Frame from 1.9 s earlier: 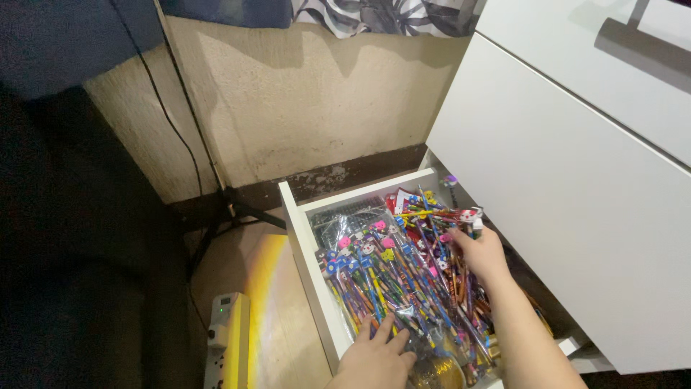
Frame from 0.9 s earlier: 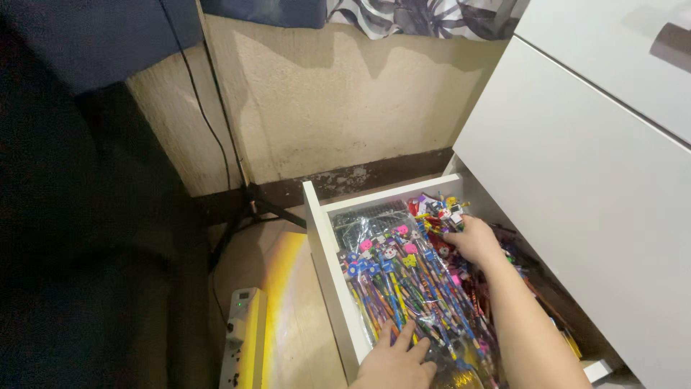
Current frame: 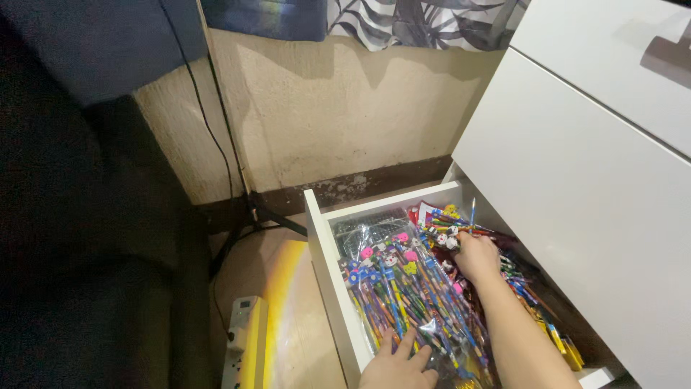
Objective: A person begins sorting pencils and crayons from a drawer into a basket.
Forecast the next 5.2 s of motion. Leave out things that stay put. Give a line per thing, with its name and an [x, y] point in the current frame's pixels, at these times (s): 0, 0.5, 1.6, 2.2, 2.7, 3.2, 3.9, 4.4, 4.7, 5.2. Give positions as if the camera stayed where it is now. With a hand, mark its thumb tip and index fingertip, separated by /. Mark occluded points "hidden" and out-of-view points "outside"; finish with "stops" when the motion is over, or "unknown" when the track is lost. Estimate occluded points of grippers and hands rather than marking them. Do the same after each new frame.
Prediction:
bunch of pencils with eraser toppers: [458, 245] [497, 234] [455, 365] [439, 379] [440, 388] [385, 332] [369, 316] [368, 314] [359, 312] [340, 310]
left hand: outside outside/[441, 382] [494, 360]/[487, 349] [468, 377]/[445, 339] [450, 370]/[469, 358] [427, 358]/[417, 335] [392, 328]/[395, 330] [391, 338]/[392, 320] [386, 326]/[383, 302] [368, 322]/[368, 314]
right hand: [462, 262]/[462, 251] [489, 242]/[490, 235] [479, 388]/[481, 344] outside/[466, 388] outside/[463, 379] [511, 331]/[509, 321] [484, 300]/[494, 290] [470, 259]/[467, 251] [478, 257]/[477, 255] [430, 281]/[424, 271]

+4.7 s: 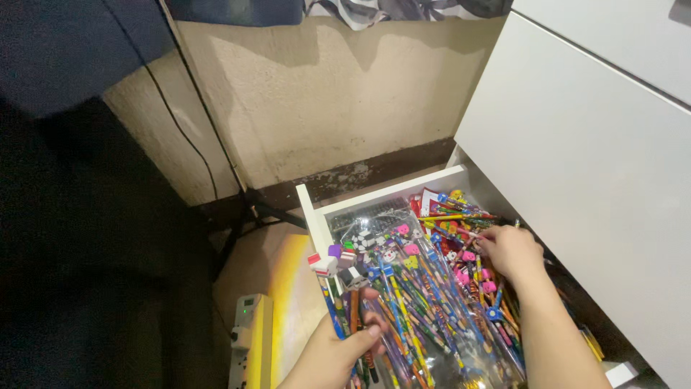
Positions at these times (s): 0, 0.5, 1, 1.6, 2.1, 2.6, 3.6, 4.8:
bunch of pencils with eraser toppers: [350, 313] [332, 310] [353, 312] [355, 305] [346, 303] [347, 301] [360, 315] [364, 318]
pink pencil with orange fruit topper: hidden [424, 266] [393, 309] [370, 302] [359, 308] [359, 307] hidden hidden
left hand: [378, 328]/[376, 301] [361, 323]/[361, 313] [380, 348]/[375, 319] [383, 344]/[379, 316] [375, 327]/[367, 320] [376, 323]/[365, 315] [389, 353]/[378, 314] [391, 351]/[383, 323]
right hand: [482, 245]/[482, 242] [425, 277]/[420, 266] [402, 303]/[389, 301] [466, 255]/[461, 237] [487, 246]/[492, 238] [465, 253]/[448, 232] [431, 266]/[425, 258] [461, 247]/[474, 247]

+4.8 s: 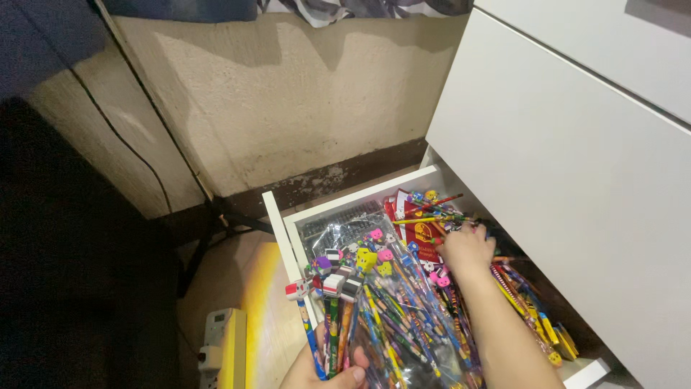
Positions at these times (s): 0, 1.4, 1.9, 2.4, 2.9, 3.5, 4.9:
bunch of pencils with eraser toppers: [335, 335] [302, 351] [332, 344] [337, 353] [352, 352] [353, 354] [344, 363]
blue pencil with yellow topper: [354, 311] [305, 317] [347, 308] [354, 314] [370, 324] [373, 325] [359, 323]
orange pencil with orange and green topper: hidden [321, 359] [353, 374] outside [382, 380] [368, 370] [361, 360]
orange pencil with white topper: hidden hidden hidden [515, 280] [491, 308] [506, 278] outside
left hand: [363, 370]/[355, 338] [316, 354]/[324, 355] [352, 359]/[347, 324] outside/[356, 354] outside/[376, 360] outside/[378, 371] outside/[361, 353]
right hand: [436, 251]/[450, 250] [337, 331]/[324, 312] [502, 297]/[503, 265] [499, 326]/[491, 322] [495, 333]/[509, 356] [513, 313]/[513, 293] outside/[370, 372]

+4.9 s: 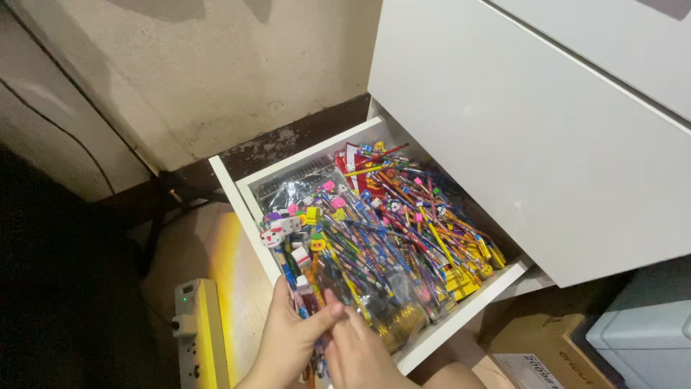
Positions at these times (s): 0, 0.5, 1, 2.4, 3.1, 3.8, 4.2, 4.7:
bunch of pencils with eraser toppers: [303, 292] [291, 283] [285, 284] [283, 281] [283, 282] [281, 281] [282, 282] [290, 283]
blue pencil with yellow topper: [313, 257] [296, 251] [292, 244] [287, 242] [289, 244] [287, 244] [288, 244] [298, 243]
orange pencil with orange and green topper: [318, 287] [299, 283] [296, 276] [294, 273] [295, 276] [293, 274] [294, 275] [302, 277]
orange pencil with white topper: [314, 319] [296, 317] [295, 308] [292, 305] [292, 307] [291, 306] [292, 307] [300, 312]
few pencils with pink toppers: hidden [420, 232] [416, 215] [408, 208] [402, 209] [411, 199] [391, 213] [418, 202]
left hand: [341, 309]/[318, 283] [316, 293]/[304, 286] [314, 288]/[307, 279] [310, 285]/[295, 260] [310, 286]/[293, 255] [311, 289]/[297, 274] [312, 287]/[298, 271] [321, 291]/[315, 288]
right hand: [333, 341]/[327, 296] [440, 241]/[429, 238] [412, 220]/[419, 226] [408, 217]/[415, 221] [398, 219]/[404, 224] [412, 221]/[416, 216] [397, 228]/[402, 220] [410, 217]/[419, 206]

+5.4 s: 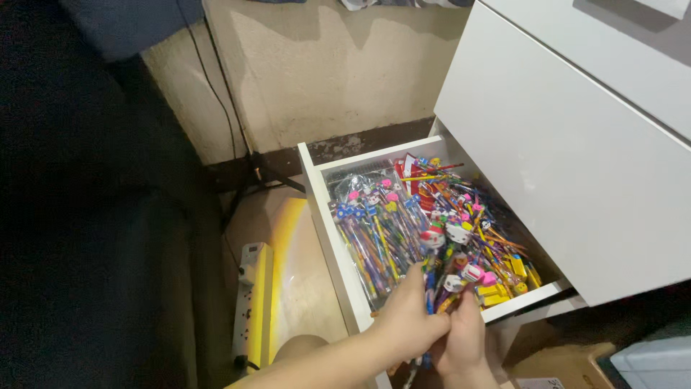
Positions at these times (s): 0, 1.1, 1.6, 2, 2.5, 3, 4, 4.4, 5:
bunch of pencils with eraser toppers: [442, 290] outside outside [454, 361] [448, 320] [434, 268] [389, 261] [393, 261] [386, 240]
clear plastic bag of pencils: [387, 240] [396, 248] [388, 238] [387, 240] [385, 233] [378, 228] [381, 238] [391, 248] [383, 242]
few pencils with pink toppers: [470, 290] [539, 375] [489, 353] [463, 317] [465, 290] [445, 276] [410, 252] [414, 257] [403, 239]
left hand: [448, 320]/[436, 279] [439, 337]/[447, 313] [407, 283]/[409, 279] [418, 308]/[413, 299] [422, 290]/[429, 260] [420, 274]/[417, 250] [436, 312]/[444, 292] [419, 325]/[420, 292] [412, 335]/[412, 308]
right hand: [452, 282]/[437, 277] [495, 380]/[496, 375] outside/[462, 367] [448, 361]/[442, 325] [456, 340]/[444, 303] [437, 298]/[435, 258] [420, 304]/[428, 258] [423, 322]/[428, 288] [419, 279]/[428, 264]

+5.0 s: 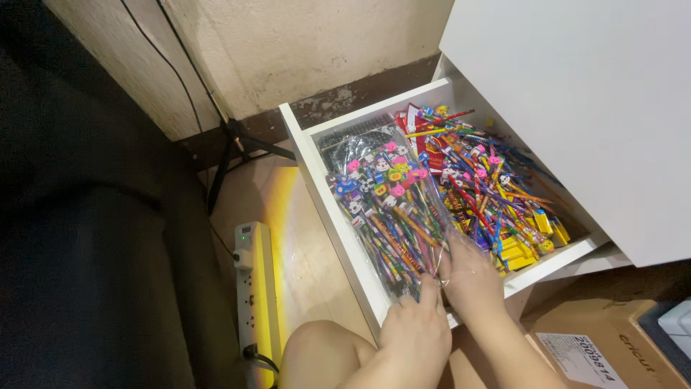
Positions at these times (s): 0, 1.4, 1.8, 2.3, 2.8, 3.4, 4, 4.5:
bunch of pencils with eraser toppers: [402, 225] [408, 224] [412, 224] [437, 237] [437, 237] [437, 237] [409, 217] [411, 217]
clear plastic bag of pencils: [391, 214] [400, 212] [402, 213] [408, 208] [419, 218] [426, 222] [405, 209] [405, 204]
orange and black striped pencil: hidden hidden hidden hidden [446, 279] [456, 229] [469, 262] [467, 263]
left hand: [436, 322]/[433, 290] [433, 311]/[435, 274] [431, 313]/[433, 287] [428, 285]/[428, 255] [414, 287]/[422, 260] [458, 280]/[435, 271] [424, 289]/[427, 253] [443, 300]/[434, 269]
right hand: [440, 258]/[446, 238] [426, 276]/[429, 257] [425, 270]/[431, 245] [456, 290]/[456, 281] [508, 343]/[510, 328] [489, 324]/[480, 310] [412, 296]/[406, 274] [459, 301]/[451, 288]

